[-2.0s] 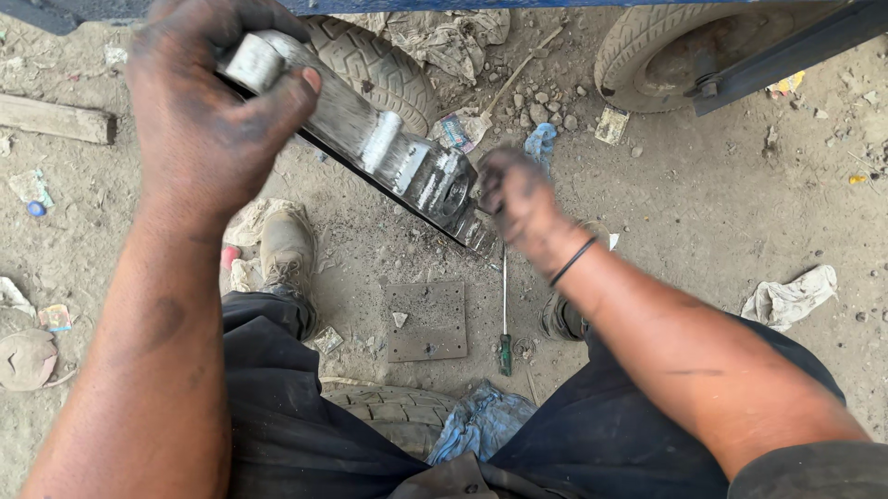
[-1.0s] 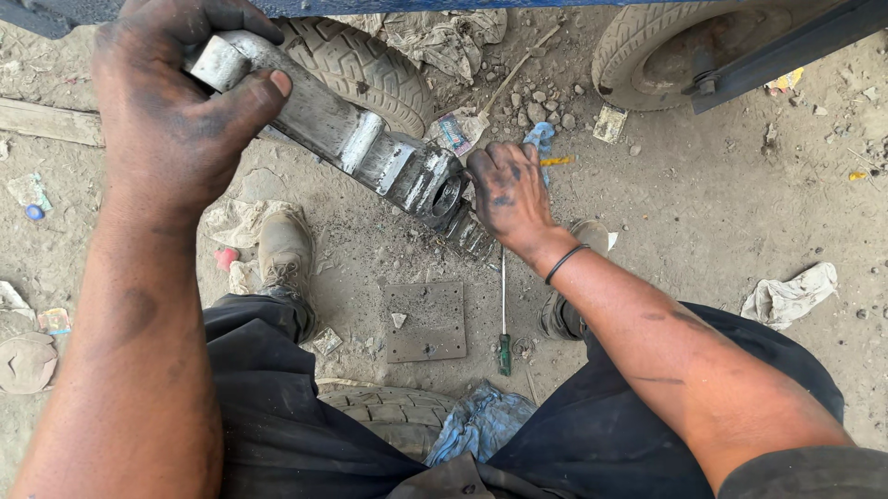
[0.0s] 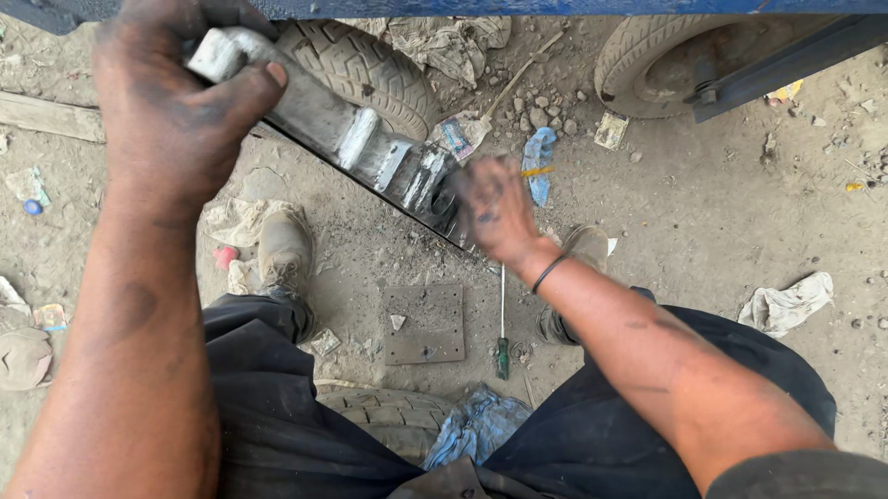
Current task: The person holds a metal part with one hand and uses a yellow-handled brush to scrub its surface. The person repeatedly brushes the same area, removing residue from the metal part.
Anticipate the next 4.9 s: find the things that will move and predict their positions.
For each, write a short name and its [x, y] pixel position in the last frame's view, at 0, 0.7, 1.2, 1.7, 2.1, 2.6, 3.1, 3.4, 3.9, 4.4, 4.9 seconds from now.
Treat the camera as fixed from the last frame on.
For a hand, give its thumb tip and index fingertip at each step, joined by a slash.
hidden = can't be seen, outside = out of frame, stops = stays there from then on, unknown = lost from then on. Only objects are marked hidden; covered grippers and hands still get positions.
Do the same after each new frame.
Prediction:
yellow-handled brush: [534, 172] [537, 169] [550, 160] [554, 157] [527, 174] [532, 173] [542, 176] [531, 176] [548, 205] [454, 161] [458, 166]
left hand: [275, 73]/[266, 45] [270, 75]/[261, 44] [269, 75]/[260, 43] [267, 69]/[260, 36] [271, 73]/[266, 40] [272, 69]/[260, 36] [273, 69]/[262, 42] [272, 66]/[259, 34] [257, 82]/[252, 50] [265, 82]/[251, 49] [256, 83]/[247, 52]
right hand: [485, 190]/[467, 186] [481, 183]/[465, 180] [486, 184]/[467, 181] [481, 182]/[464, 175] [477, 188]/[463, 182] [484, 176]/[466, 175] [474, 175]/[459, 163] [480, 170]/[461, 168] [467, 169]/[470, 172] stops

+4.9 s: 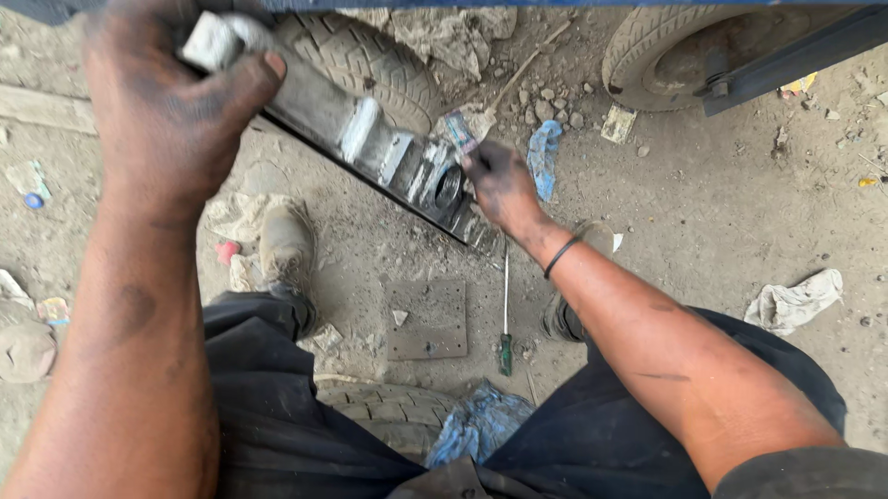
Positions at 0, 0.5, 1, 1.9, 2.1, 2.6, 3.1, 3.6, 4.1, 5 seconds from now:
yellow-handled brush: [458, 162] [461, 167] [457, 150] [457, 167] [460, 170] [469, 176] [465, 173] [461, 170] [457, 167] [533, 216]
left hand: [251, 77]/[240, 45] [248, 74]/[240, 38] [263, 82]/[256, 48] [260, 68]/[238, 29] [256, 72]/[240, 35] [263, 68]/[244, 25] [259, 64]/[239, 26] [260, 71]/[246, 27] [258, 76]/[245, 30] [259, 72]/[245, 46]

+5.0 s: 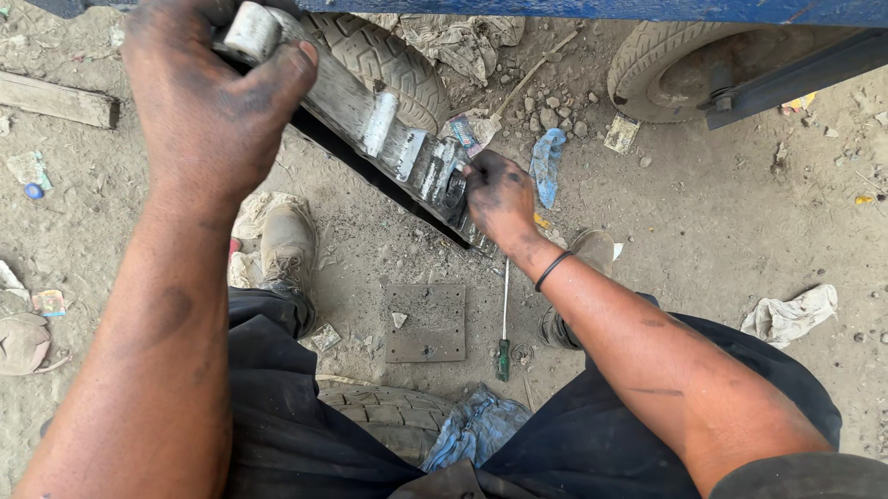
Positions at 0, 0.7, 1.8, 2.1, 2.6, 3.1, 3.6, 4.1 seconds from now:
silver cast metal casing: [364, 122] [359, 122] [367, 125] [365, 122] [361, 121] [370, 135] [377, 138] [378, 140]
yellow-handled brush: [540, 220] [548, 190] [565, 188] [554, 182] [545, 183] [571, 190] [489, 165] [495, 159]
left hand: [283, 63]/[271, 36] [285, 58]/[267, 38] [297, 68]/[289, 34] [295, 65]/[278, 37] [301, 61]/[286, 30] [302, 70]/[297, 50] [319, 83]/[310, 41] [324, 73]/[314, 34]
right hand: [468, 165]/[473, 176] [471, 159]/[468, 169] [474, 153]/[478, 167] [472, 160]/[473, 174] [463, 163]/[466, 177] [489, 154]/[487, 165] [461, 165]/[477, 159] [472, 160]/[478, 166]

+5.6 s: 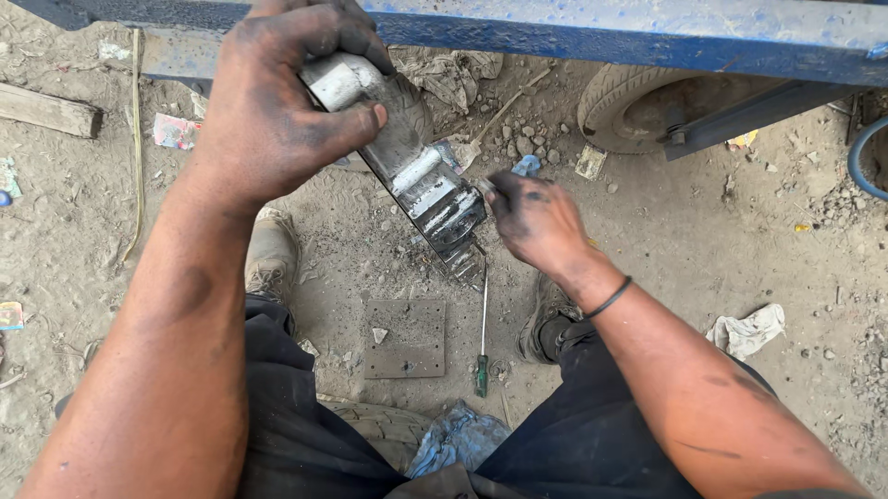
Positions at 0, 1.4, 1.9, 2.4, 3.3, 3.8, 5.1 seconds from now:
silver cast metal casing: [402, 152] [404, 161] [409, 166] [413, 168] [395, 146] [384, 138] [370, 146]
yellow-handled brush: [591, 243] [487, 192] [598, 195] [600, 204] [587, 210] [573, 240] [590, 223]
left hand: [366, 115]/[370, 66] [366, 127]/[373, 86] [373, 159]/[389, 103] [368, 158]/[382, 79] [326, 135]/[321, 77] [309, 84]/[299, 2] [257, 43]/[254, 34]
right hand: [492, 193]/[494, 194] [500, 195]/[487, 186] [498, 200]/[492, 198] [489, 189]/[492, 189] [485, 201]/[494, 204] [467, 217]/[487, 221] [492, 209]/[480, 204]

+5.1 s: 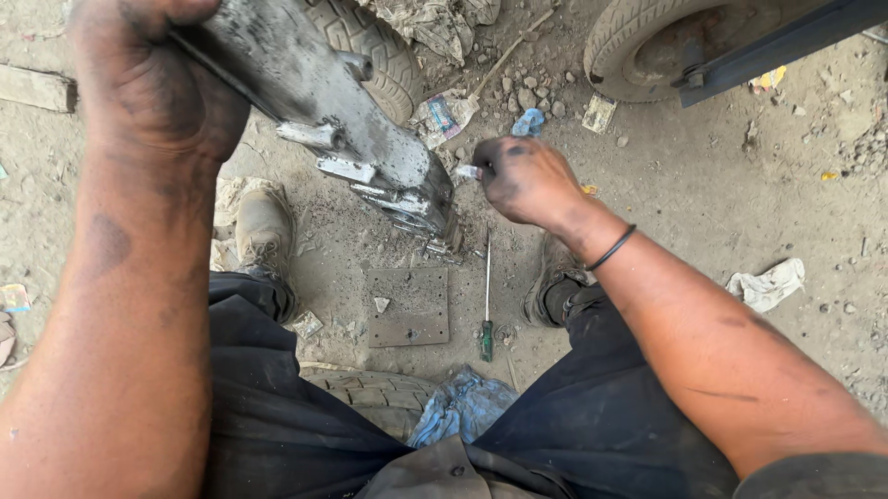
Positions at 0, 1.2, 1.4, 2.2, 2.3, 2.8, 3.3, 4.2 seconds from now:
silver cast metal casing: [333, 114] [349, 120] [350, 121] [350, 119] [353, 119] stops
left hand: outside [251, 21]/[234, 4] [255, 22]/[241, 4] [242, 9]/[210, 39] [245, 8]/[211, 41] [244, 5]/[204, 43] [259, 9]/[231, 37] [266, 10]/[236, 32]
right hand: [481, 180]/[469, 175] [489, 193]/[488, 189] [492, 193]/[497, 193] [485, 191]/[491, 191] [485, 189]/[492, 192] [496, 175]/[501, 185] [496, 182]/[496, 186] [499, 184]/[497, 184]

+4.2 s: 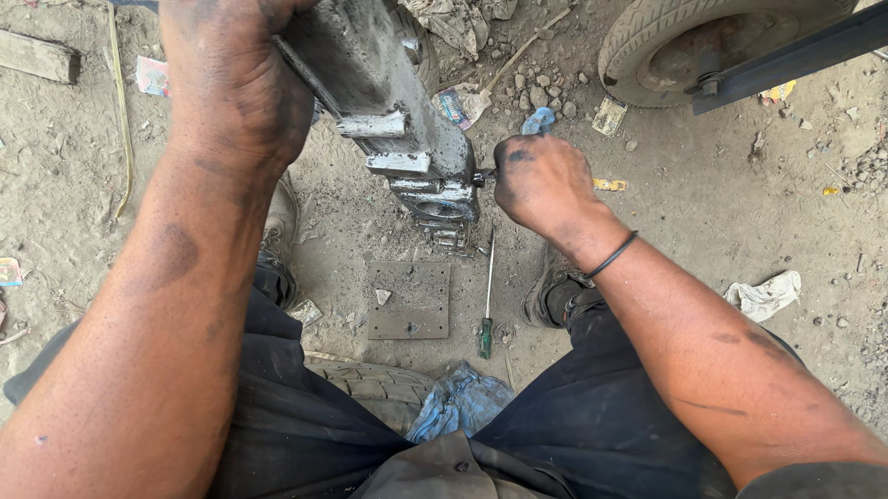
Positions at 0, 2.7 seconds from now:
yellow-handled brush: [606, 184] [580, 143]
right hand: [513, 180]/[510, 179] [511, 177]/[488, 174]

